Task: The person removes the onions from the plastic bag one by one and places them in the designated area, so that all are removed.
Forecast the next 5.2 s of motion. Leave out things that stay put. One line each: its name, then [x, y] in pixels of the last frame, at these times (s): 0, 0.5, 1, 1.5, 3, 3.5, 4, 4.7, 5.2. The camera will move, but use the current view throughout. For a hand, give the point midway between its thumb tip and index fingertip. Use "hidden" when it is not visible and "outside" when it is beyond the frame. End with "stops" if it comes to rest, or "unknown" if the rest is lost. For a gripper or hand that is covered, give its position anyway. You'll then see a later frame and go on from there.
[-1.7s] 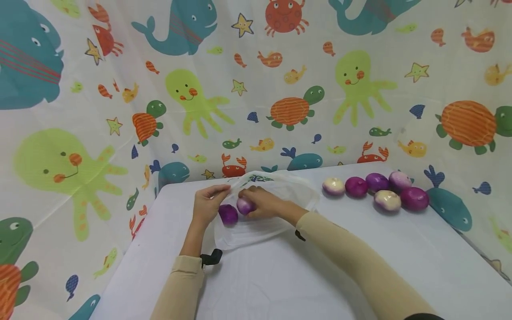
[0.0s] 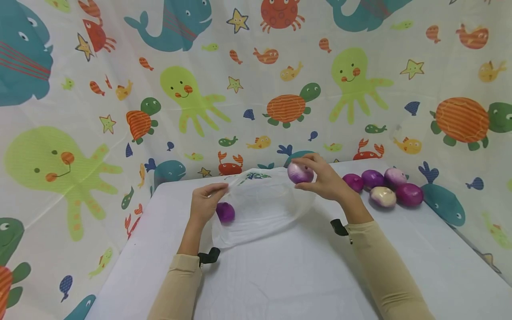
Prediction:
purple and white onion: [301, 172] [319, 168] [338, 172] [348, 182] [356, 194] [358, 196] stops
right hand: [290, 175] [310, 171] [328, 173] [337, 182] [346, 196] [348, 196] [349, 198] [337, 186] [301, 181]

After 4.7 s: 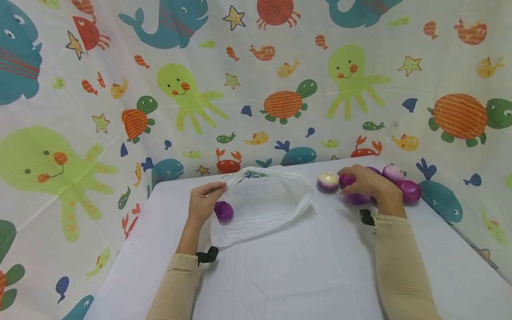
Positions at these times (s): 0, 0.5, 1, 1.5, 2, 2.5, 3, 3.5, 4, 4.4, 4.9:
dark purple onion: [223, 211] [223, 211] [223, 211] [223, 211] [223, 211] [222, 212] [224, 213] [230, 210] [243, 206] [260, 190] [285, 172]
right hand: [335, 184] [298, 179] [256, 201] [228, 209] [221, 208] [215, 213] [215, 215] [221, 212] [234, 208] [252, 193] [277, 174]

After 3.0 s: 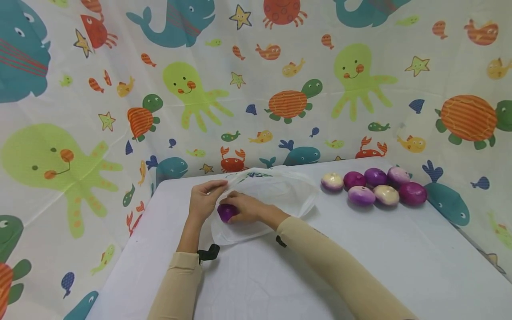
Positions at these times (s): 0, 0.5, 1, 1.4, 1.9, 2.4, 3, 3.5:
dark purple onion: [228, 212] [234, 209] [247, 205] [265, 189] [290, 172] [308, 164] [326, 174] hidden
right hand: [219, 214] [225, 211] [238, 208] [257, 192] [281, 174] [300, 165] [317, 175] unknown

